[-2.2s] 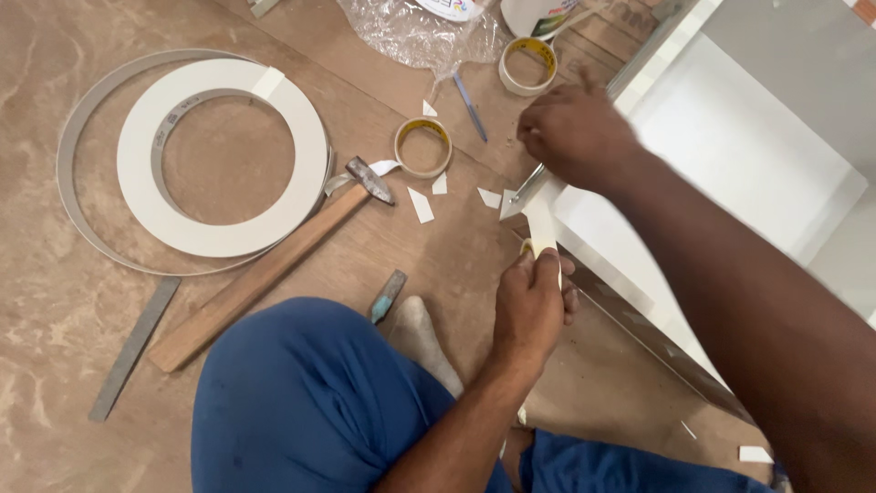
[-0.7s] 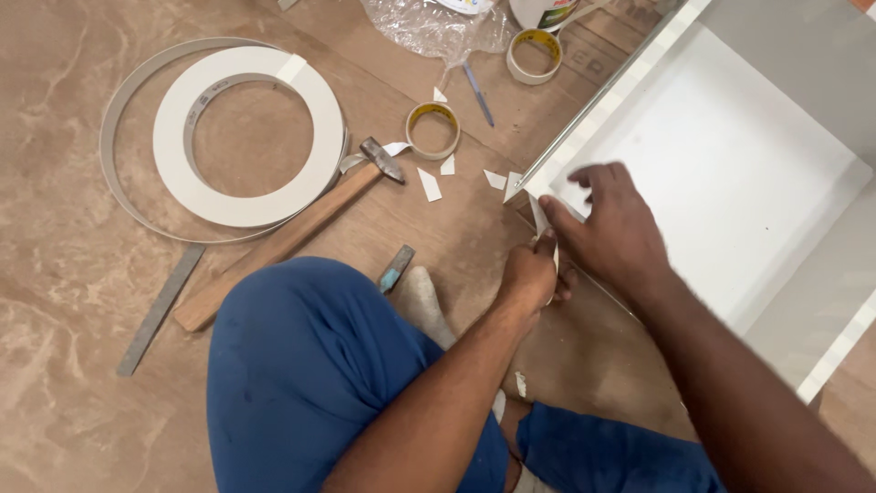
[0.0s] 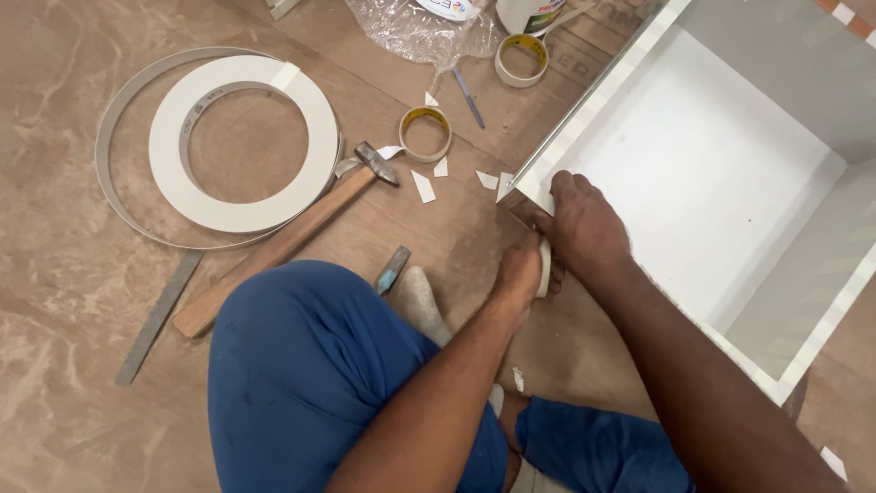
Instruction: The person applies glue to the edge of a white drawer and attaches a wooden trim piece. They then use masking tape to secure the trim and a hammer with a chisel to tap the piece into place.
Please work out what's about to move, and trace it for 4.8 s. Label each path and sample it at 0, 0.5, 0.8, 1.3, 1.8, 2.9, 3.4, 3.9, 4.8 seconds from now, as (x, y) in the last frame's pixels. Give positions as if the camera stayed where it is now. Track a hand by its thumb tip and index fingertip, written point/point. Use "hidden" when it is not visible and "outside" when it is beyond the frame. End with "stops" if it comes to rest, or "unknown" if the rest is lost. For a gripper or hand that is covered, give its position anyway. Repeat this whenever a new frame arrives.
masking tape roll: (542, 267) (550, 291) (565, 318) (665, 403) (721, 423) (656, 396) (674, 410) (824, 480) (757, 411)
left hand: (536, 225)/(560, 256) (568, 250)/(572, 273) (603, 295)/(591, 319) (677, 435)/(677, 431) (767, 432)/(719, 430) (675, 426)/(661, 397) (685, 443)/(670, 428) outside (789, 425)/(742, 413)
right hand: (531, 216)/(559, 198) (537, 218)/(567, 199) (557, 241)/(580, 206) (728, 410)/(710, 383) (834, 399)/(813, 393) (737, 388)/(762, 392) (748, 395)/(762, 398) (815, 435)/(784, 432) (754, 356)/(740, 356)

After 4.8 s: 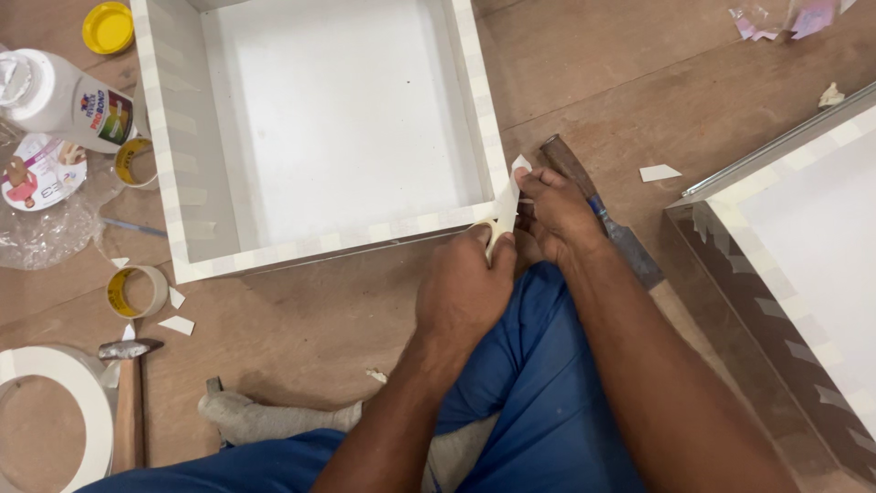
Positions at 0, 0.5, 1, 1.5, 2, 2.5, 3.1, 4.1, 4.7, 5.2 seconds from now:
masking tape roll: (490, 244) (487, 245) (482, 246) (471, 258) (461, 257) (458, 252) (483, 265) (286, 326) (211, 314) (235, 295)
white drawer: (326, 103) (326, 103) (326, 103) (326, 103) (326, 103) (326, 103) (326, 103) (359, 56) stops
left hand: (507, 236)/(494, 251) (503, 238)/(492, 247) (493, 242)/(488, 245) (481, 249)/(481, 260) (475, 242)/(475, 270) (476, 231)/(469, 254) (478, 226)/(487, 246) (301, 348)/(307, 333) (222, 328)/(231, 307) (233, 294)/(251, 294)
right hand: (519, 169)/(513, 178) (503, 167)/(501, 174) (511, 233)/(486, 173) (515, 225)/(487, 181) (511, 242)/(489, 182) (494, 228)/(504, 193) (487, 221)/(506, 183) (514, 170)/(515, 113) (269, 226)/(279, 233) (271, 204)/(283, 201)

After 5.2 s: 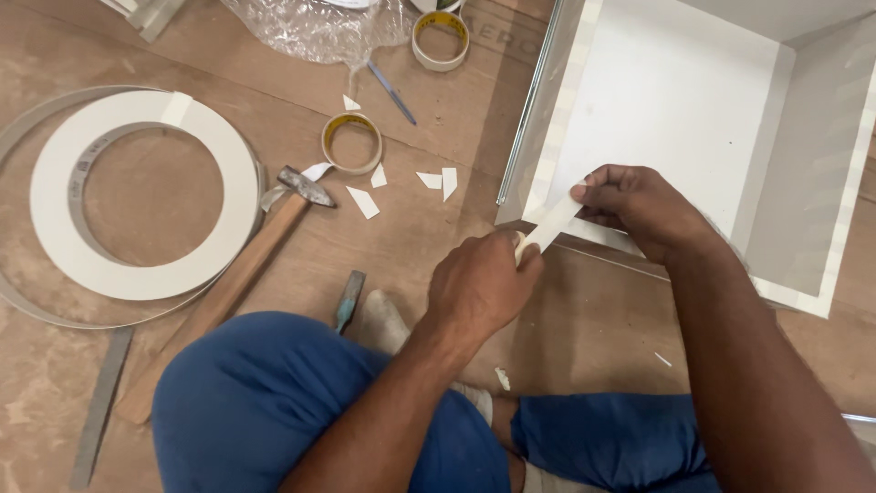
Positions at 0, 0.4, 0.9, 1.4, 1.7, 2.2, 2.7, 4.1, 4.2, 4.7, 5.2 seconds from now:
masking tape roll: (517, 252) (508, 252) (502, 248) (508, 250) (509, 246) (508, 247) (509, 248) (499, 249) (499, 248) (495, 248) (457, 236)
left hand: (536, 255)/(521, 259) (524, 254)/(504, 262) (519, 253)/(497, 265) (523, 250)/(505, 259) (522, 247)/(506, 260) (521, 247)/(501, 257) (523, 249)/(505, 259) (514, 249)/(493, 257) (513, 249)/(490, 257) (510, 243)/(490, 253) (498, 231)/(476, 237)
right hand: (575, 193)/(585, 198) (576, 200)/(586, 201) (576, 196)/(588, 199) (582, 195)/(595, 197) (578, 188)/(592, 189) (578, 193)/(591, 197) (581, 192)/(598, 191) (565, 219)/(567, 221) (565, 221)/(564, 223) (559, 212)/(563, 210) (516, 244)/(554, 214)

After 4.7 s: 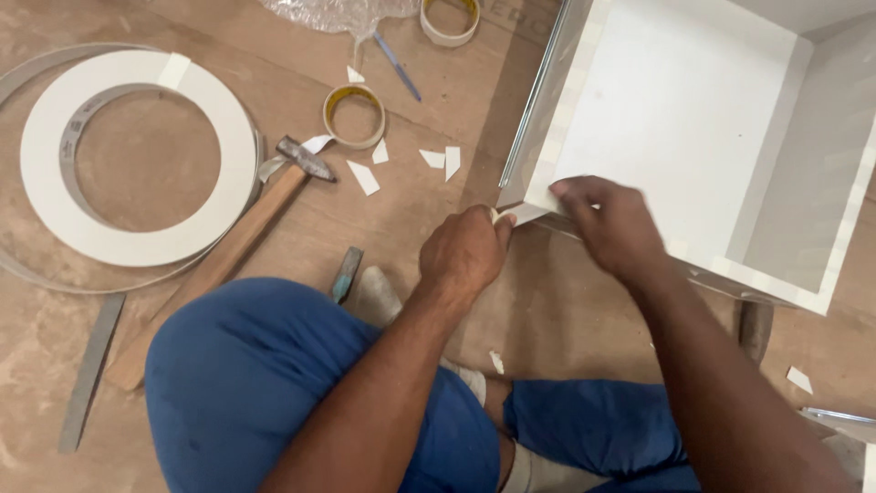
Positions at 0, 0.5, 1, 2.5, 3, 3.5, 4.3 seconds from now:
masking tape roll: (493, 220) (456, 208) (444, 184) (477, 112) (564, 159) (497, 184) (492, 190)
left hand: (509, 216)/(488, 226) (497, 204)/(474, 211) (491, 187)/(468, 195) (501, 119)/(473, 126) (579, 185)/(551, 188) (516, 184)/(499, 191) (511, 192)/(495, 199)
right hand: (558, 188)/(561, 188) (513, 218)/(553, 191) (509, 221)/(547, 182) (501, 195)/(577, 135) (590, 151)/(589, 153) (583, 158)/(591, 166) (566, 156)/(578, 166)

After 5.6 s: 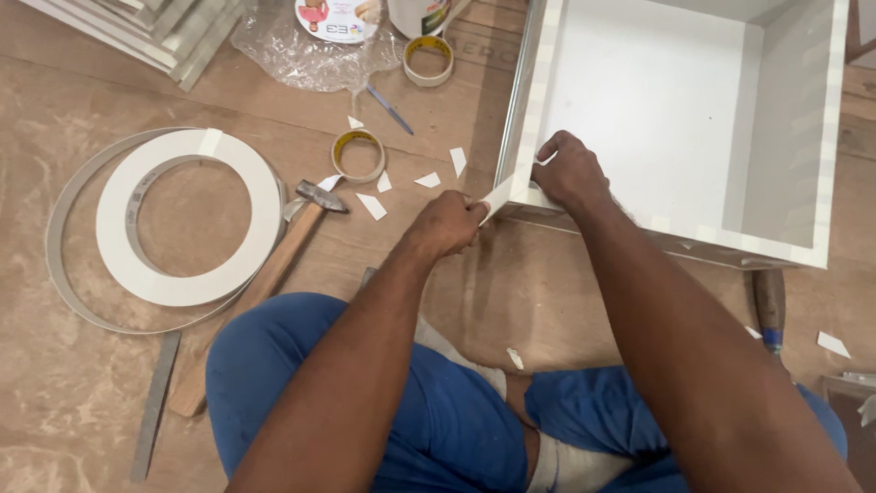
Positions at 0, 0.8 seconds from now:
masking tape roll: (474, 212) (462, 258)
left hand: (487, 206)/(482, 229) (494, 215)/(471, 250)
right hand: (523, 170)/(545, 161) (488, 205)/(533, 136)

